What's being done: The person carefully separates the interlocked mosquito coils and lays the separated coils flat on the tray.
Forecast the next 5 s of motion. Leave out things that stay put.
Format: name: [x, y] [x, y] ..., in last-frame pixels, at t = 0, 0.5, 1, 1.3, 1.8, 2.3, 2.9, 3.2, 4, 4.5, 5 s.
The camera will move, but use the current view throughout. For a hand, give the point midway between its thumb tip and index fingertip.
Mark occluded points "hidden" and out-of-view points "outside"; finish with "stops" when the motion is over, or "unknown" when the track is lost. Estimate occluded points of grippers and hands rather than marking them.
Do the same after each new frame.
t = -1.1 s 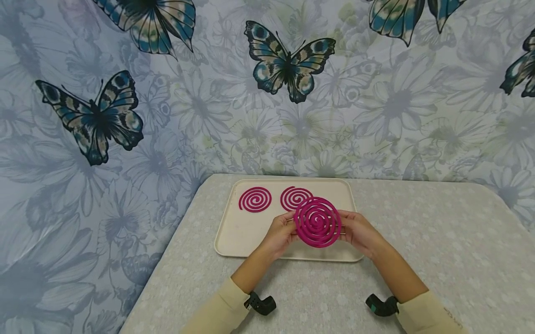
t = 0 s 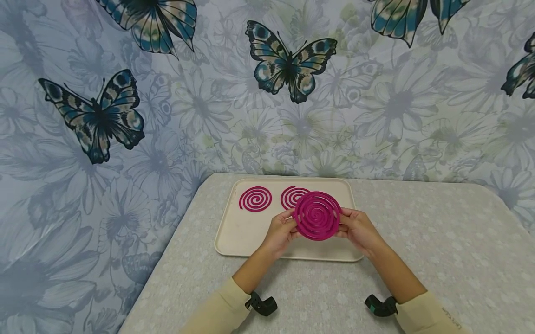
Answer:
magenta spiral mosquito coil: [318, 215] [320, 217] [320, 218] [319, 218] [320, 221] [317, 224] [315, 225] [315, 226] [313, 223] [311, 218] [312, 215]
right hand: [325, 212] [326, 210] [329, 206] [329, 206] [328, 210] [327, 213] [325, 214] [324, 215] [324, 214] [322, 206] [304, 220]

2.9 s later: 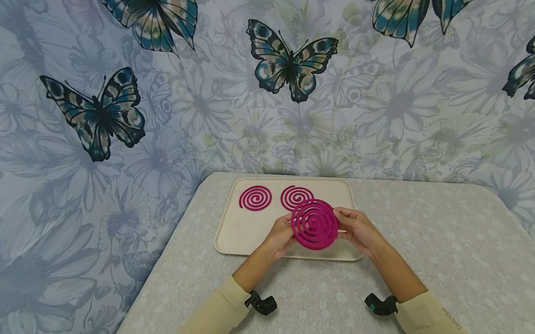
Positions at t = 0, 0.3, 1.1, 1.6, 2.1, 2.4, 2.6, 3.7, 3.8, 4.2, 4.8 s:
magenta spiral mosquito coil: [315, 225] [315, 225] [313, 222] [310, 218] [311, 215] [312, 214] [314, 215] [319, 215] stops
right hand: [325, 214] [324, 215] [323, 214] [322, 205] [304, 220] [305, 220] [308, 219] [316, 222] [316, 222] [315, 221] [314, 226]

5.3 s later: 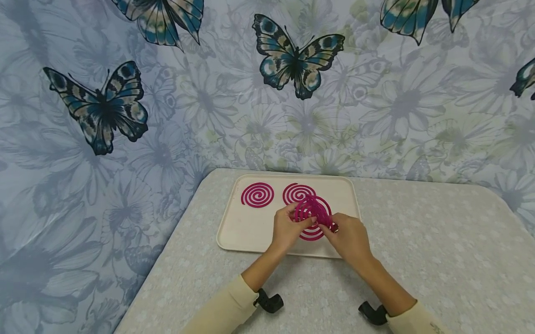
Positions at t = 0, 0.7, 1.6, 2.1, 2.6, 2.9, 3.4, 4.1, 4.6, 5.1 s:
magenta spiral mosquito coil: [310, 219] [309, 217] [314, 222] [313, 222] [311, 220] [315, 225] [314, 225] [313, 217] [311, 213] [315, 206]
magenta spiral mosquito coil: [319, 212] [320, 209] [326, 217] [329, 216] [323, 216] [327, 218] [329, 218] [323, 210] [325, 205] [325, 201]
right hand: [316, 225] [318, 219] [323, 210] [331, 206] [320, 215] [322, 214] [327, 211] [320, 217] [323, 211] [323, 210]

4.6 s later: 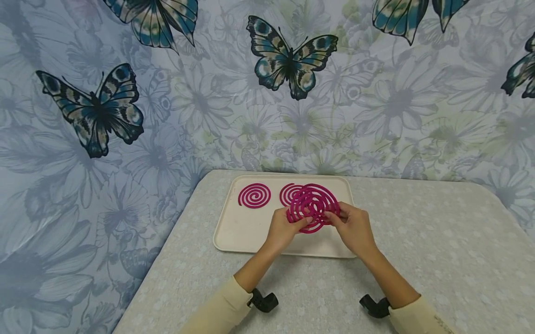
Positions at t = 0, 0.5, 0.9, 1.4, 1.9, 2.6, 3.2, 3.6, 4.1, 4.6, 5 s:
left hand: [304, 214] [305, 214] [303, 213] [303, 211] [304, 210] [304, 208] [303, 209] [303, 209] [303, 210] [294, 202] [298, 207]
right hand: [318, 211] [319, 210] [318, 212] [322, 210] [314, 214] [314, 216] [313, 216] [313, 216] [313, 217] [321, 198] [320, 204]

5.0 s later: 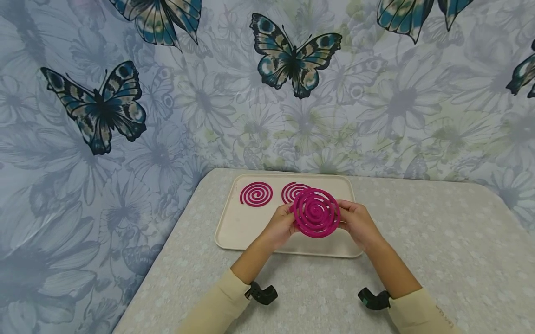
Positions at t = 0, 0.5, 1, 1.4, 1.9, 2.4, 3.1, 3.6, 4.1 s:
magenta spiral mosquito coil: [316, 213] [313, 217] [311, 214] [309, 214] [304, 213] [302, 212] [305, 215] [305, 219] [294, 218]
magenta spiral mosquito coil: [317, 212] [315, 216] [311, 213] [311, 213] [305, 211] [307, 205] [320, 204] [325, 210] [337, 208]
left hand: [301, 206] [302, 211] [298, 211] [297, 210] [294, 208] [296, 205] [297, 208] [297, 210] [286, 207]
right hand: [322, 204] [321, 205] [319, 201] [316, 206] [312, 207] [309, 215] [319, 207] [325, 204] [338, 201]

